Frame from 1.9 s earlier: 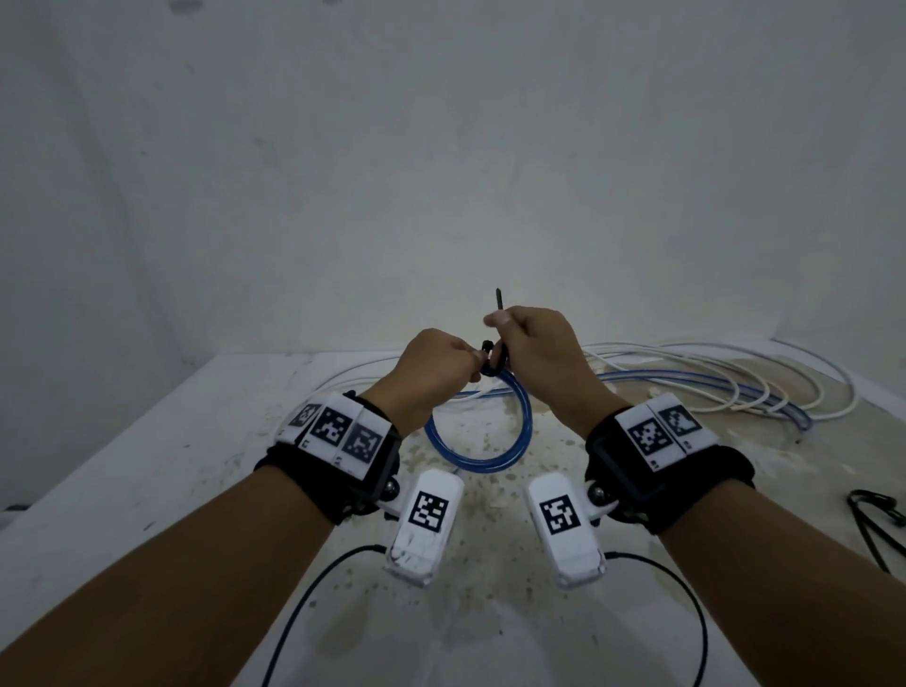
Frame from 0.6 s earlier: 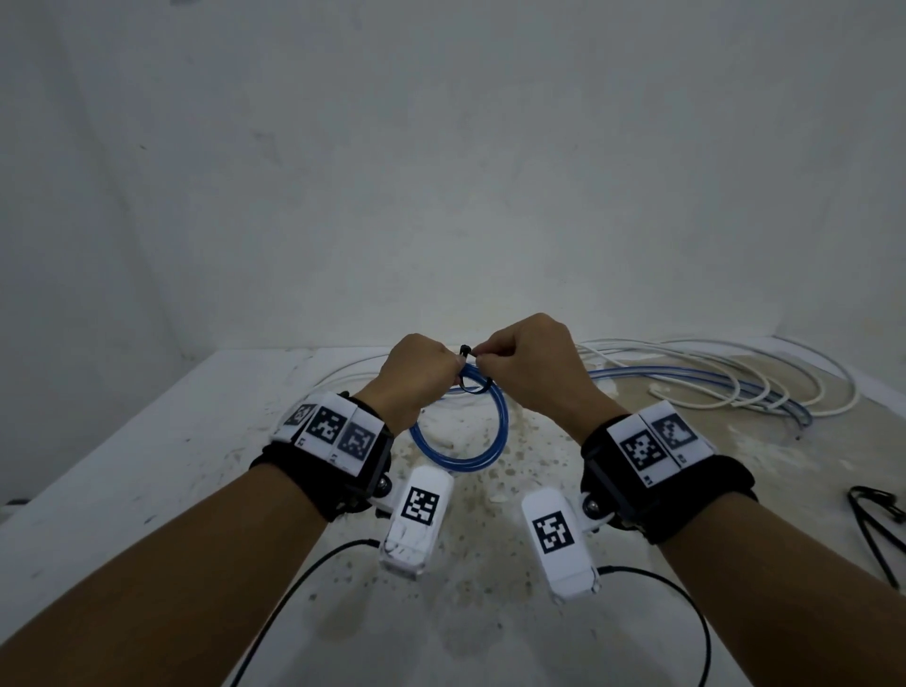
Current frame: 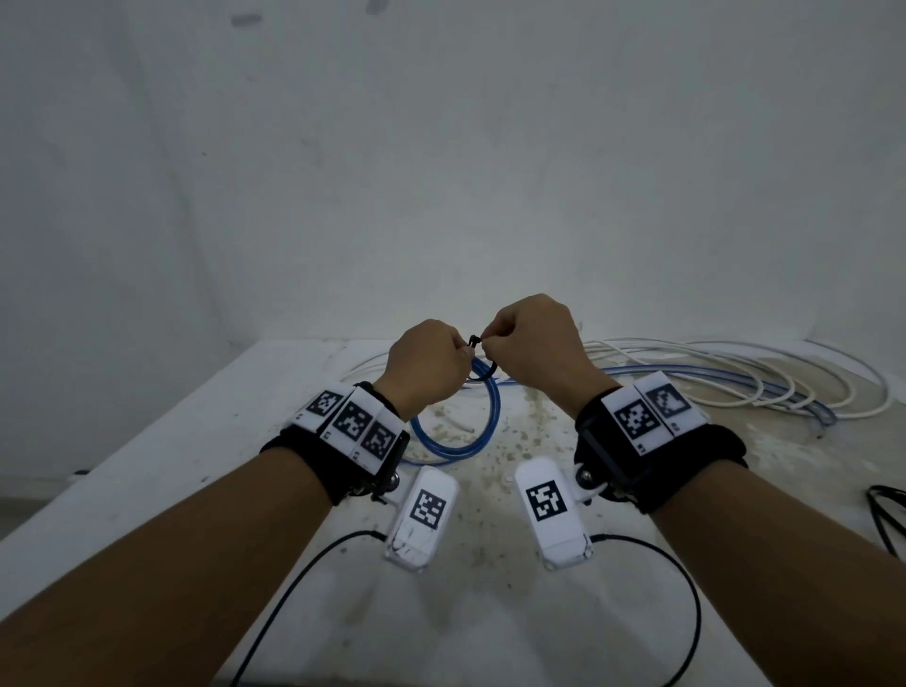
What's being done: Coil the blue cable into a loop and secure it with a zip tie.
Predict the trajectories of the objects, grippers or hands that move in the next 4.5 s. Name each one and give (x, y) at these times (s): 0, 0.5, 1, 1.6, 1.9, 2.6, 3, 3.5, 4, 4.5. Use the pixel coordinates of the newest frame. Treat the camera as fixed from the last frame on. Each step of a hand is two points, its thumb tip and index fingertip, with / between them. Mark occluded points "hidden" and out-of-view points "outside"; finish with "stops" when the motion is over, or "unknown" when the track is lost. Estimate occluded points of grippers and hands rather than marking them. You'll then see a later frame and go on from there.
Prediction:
coiled blue cable: (456, 411) (448, 424) (487, 428) (487, 436) (487, 433) (496, 437) (499, 441) (495, 425) (489, 437) (480, 409)
black zip tie: (478, 350) (480, 359) (503, 371) (516, 364) (509, 349) (524, 360) (522, 360) (504, 355) (510, 356) (494, 343)
left hand: (469, 344)/(466, 366) (467, 352)/(464, 367) (503, 359)/(504, 380) (504, 368)/(509, 390) (496, 366)/(497, 389) (506, 371)/(505, 402) (508, 373)/(513, 394) (495, 358)/(501, 377) (491, 374)/(494, 396) (483, 337)/(495, 349)
right hand: (494, 340)/(481, 346) (494, 350)/(480, 356) (510, 350)/(517, 366) (518, 334)/(517, 336) (495, 333)/(496, 347) (510, 346)/(520, 360) (508, 344)/(521, 358) (501, 348)/(502, 368) (496, 359)/(510, 370) (495, 325)/(480, 366)

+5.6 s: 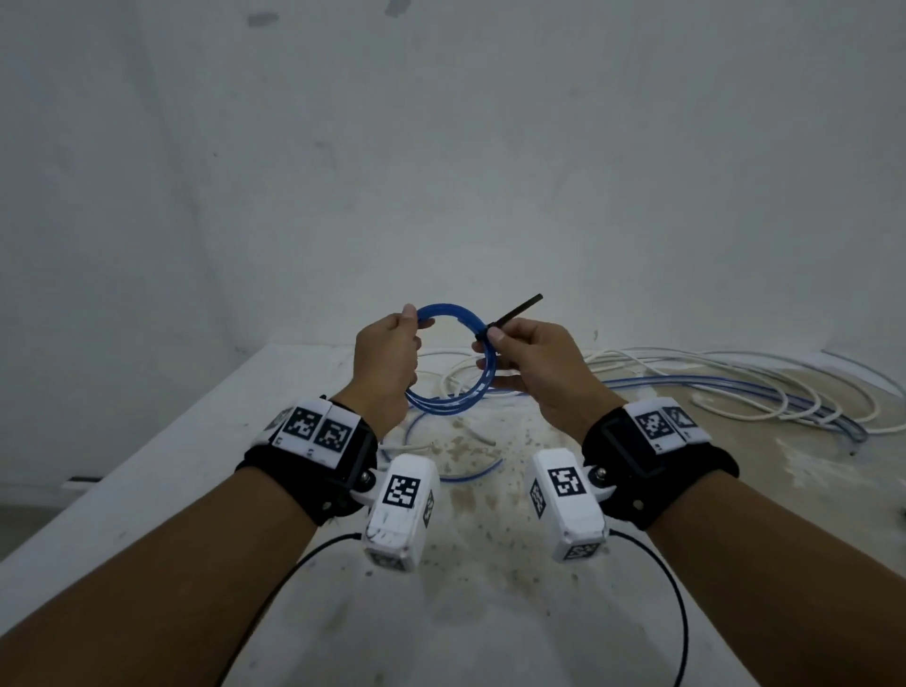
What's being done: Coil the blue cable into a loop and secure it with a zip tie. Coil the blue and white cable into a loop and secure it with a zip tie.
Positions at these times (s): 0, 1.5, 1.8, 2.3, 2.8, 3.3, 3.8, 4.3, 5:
coiled blue cable: (447, 358) (295, 354) stops
black zip tie: (510, 316) (349, 339) (358, 336) (341, 347) stops
blue and white cable: (679, 380) (679, 380) (679, 380) (679, 380) (679, 380) (531, 414) (521, 381) (512, 318) (487, 349)
left hand: (406, 303)/(435, 322) (248, 365)/(252, 383) (253, 372)/(256, 386) (304, 382)/(294, 385) (464, 371)/(459, 368) (521, 382)/(523, 387) (513, 340)/(509, 342) (490, 258)/(494, 265) (472, 254)/(498, 257)
right hand: (492, 332)/(481, 341) (307, 344)/(314, 350) (305, 348)/(313, 351) (396, 337)/(407, 335) (552, 370)/(563, 378) (561, 364)/(566, 360) (568, 377)/(591, 386) (567, 397)/(595, 391) (589, 344)/(586, 344)

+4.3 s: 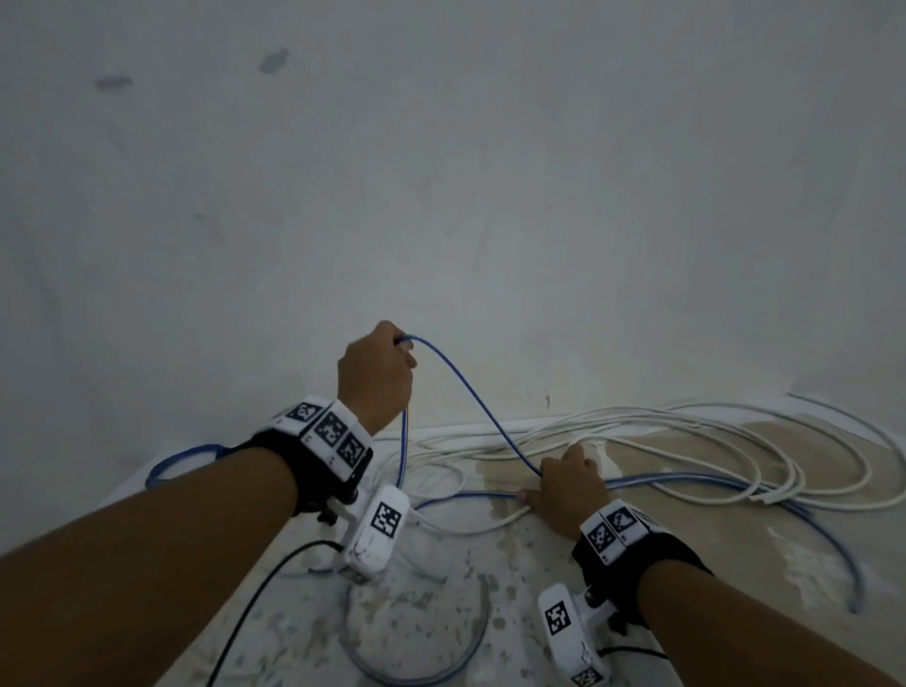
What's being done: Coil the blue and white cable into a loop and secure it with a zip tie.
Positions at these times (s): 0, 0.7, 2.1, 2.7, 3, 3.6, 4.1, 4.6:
blue and white cable: (460, 380) (412, 426) (441, 495) (488, 561) (397, 587) (401, 518) (415, 516) (424, 498)
left hand: (398, 339)/(405, 347) (367, 343)/(403, 342) (365, 363)/(369, 350) (433, 516)/(425, 565) (336, 518)/(342, 509) (318, 432)/(333, 435) (394, 413)/(417, 407) (373, 438)/(387, 440)
right hand: (518, 491)/(551, 476) (533, 429)/(530, 428) (606, 411)/(585, 427) (575, 407)/(558, 410) (494, 479)/(471, 477) (513, 426)/(491, 425) (473, 377)/(446, 378) (512, 377)/(488, 390)

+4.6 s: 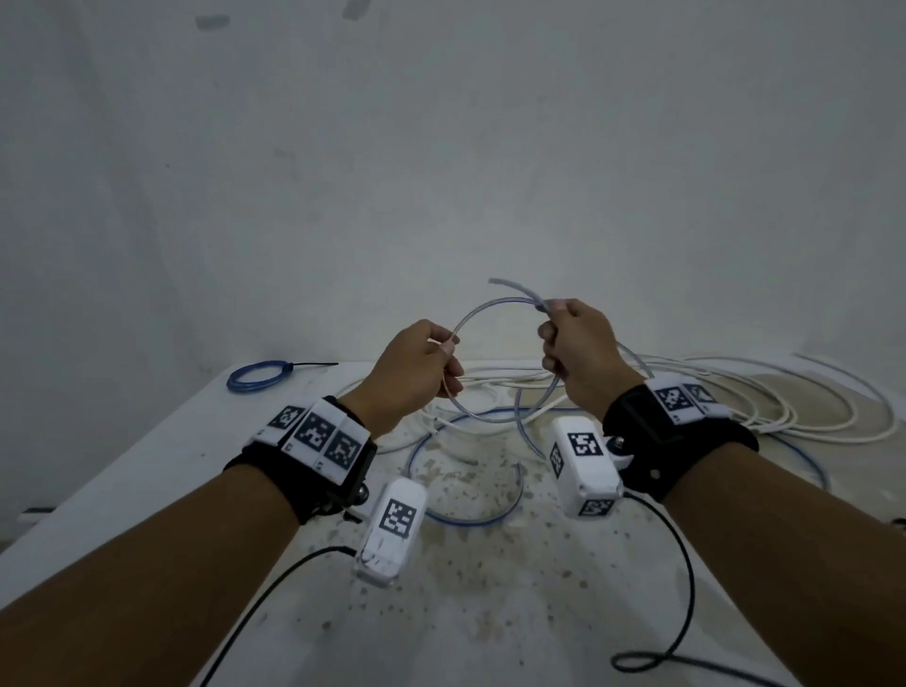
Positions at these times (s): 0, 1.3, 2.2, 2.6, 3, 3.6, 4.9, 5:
blue and white cable: (504, 363) (493, 372) (467, 394) (454, 396) (459, 397) (519, 275) (552, 328) (540, 331)
left hand: (446, 339)/(454, 344) (449, 344)/(465, 332) (459, 334)/(461, 351) (452, 339)/(448, 361) (453, 334)/(456, 351) (556, 382)/(561, 452) (509, 332)/(513, 349) (497, 327)/(510, 347)
right hand: (559, 302)/(538, 311) (507, 314)/(508, 300) (471, 348)/(466, 352) (465, 332)/(483, 341) (452, 334)/(470, 375) (552, 225)/(539, 259) (607, 281)/(599, 308) (594, 287)/(586, 314)

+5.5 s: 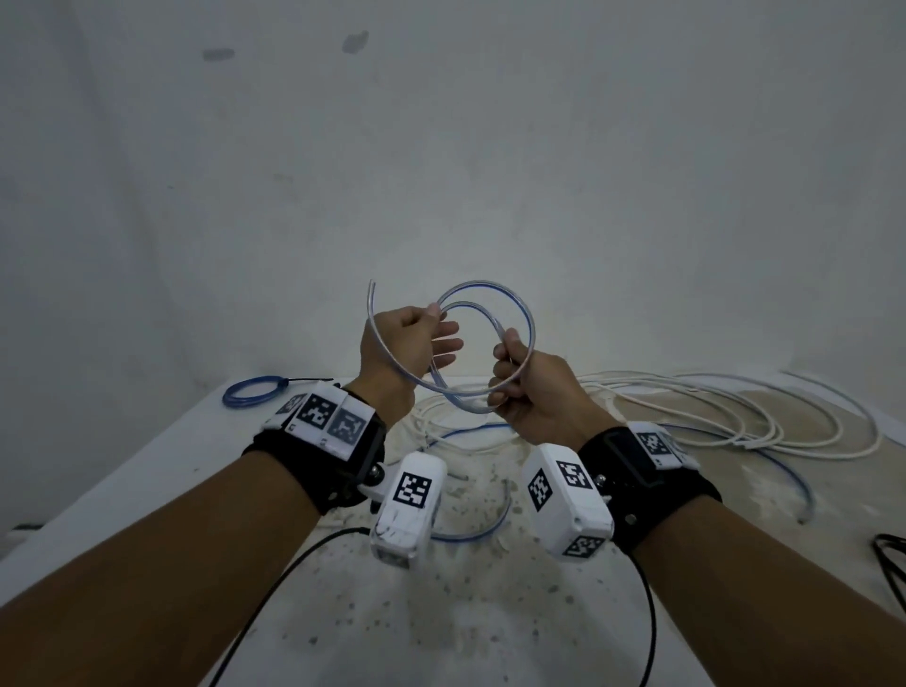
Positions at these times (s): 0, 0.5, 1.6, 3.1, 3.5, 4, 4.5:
blue and white cable: (470, 347) (475, 349) (460, 380) (454, 379) (457, 381) (458, 389) (512, 317)
left hand: (434, 305)/(449, 319) (443, 311)/(447, 323) (447, 315)/(453, 339) (446, 300)/(451, 319) (460, 302)/(464, 321) (465, 313)/(469, 327) (490, 371)/(485, 433)
right hand: (507, 330)/(498, 356) (511, 320)/(506, 348) (487, 339)/(485, 368) (505, 337)/(465, 367) (493, 340)/(476, 350) (484, 328)/(475, 354) (574, 293)/(551, 316)

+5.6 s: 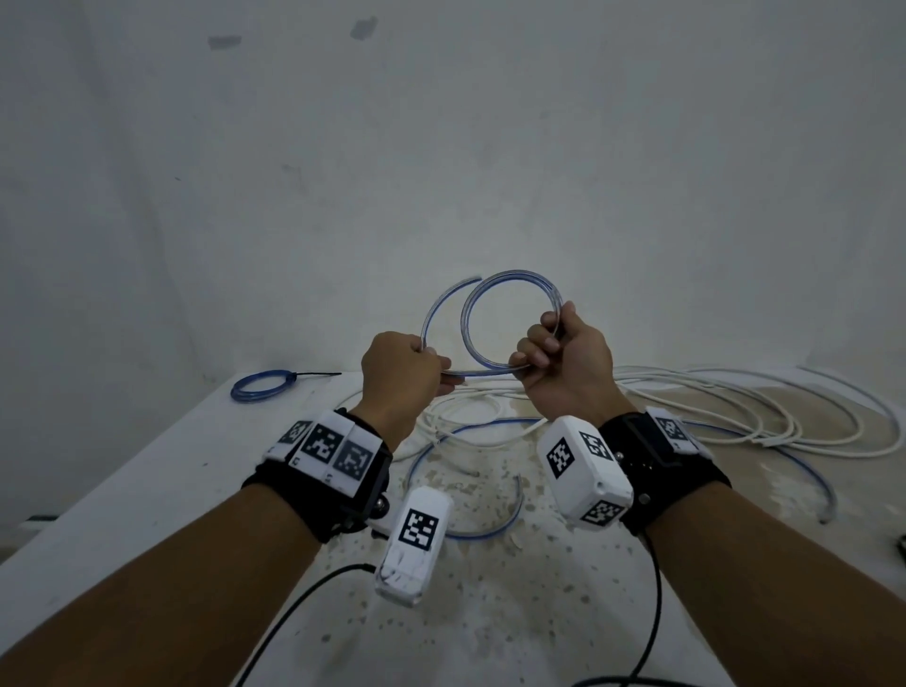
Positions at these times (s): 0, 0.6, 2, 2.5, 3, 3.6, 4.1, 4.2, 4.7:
blue and white cable: (507, 323) (478, 338) (475, 375) (476, 379) (466, 406) (465, 415) (466, 417) (466, 417) (478, 436)
left hand: (428, 350)/(444, 362) (436, 299)/(453, 332) (437, 320)/(456, 332) (450, 340)/(477, 322) (475, 338)/(487, 355) (473, 350)/(465, 365) (475, 360)/(467, 373) (472, 358)/(462, 372) (480, 369)/(476, 388)
right hand: (564, 305)/(547, 324) (521, 313)/(517, 343) (505, 326)/(511, 358) (518, 316)/(514, 358) (489, 347)/(498, 379) (482, 359)/(479, 386) (483, 360)/(478, 390) (484, 352)/(473, 387) (490, 373)/(482, 400)

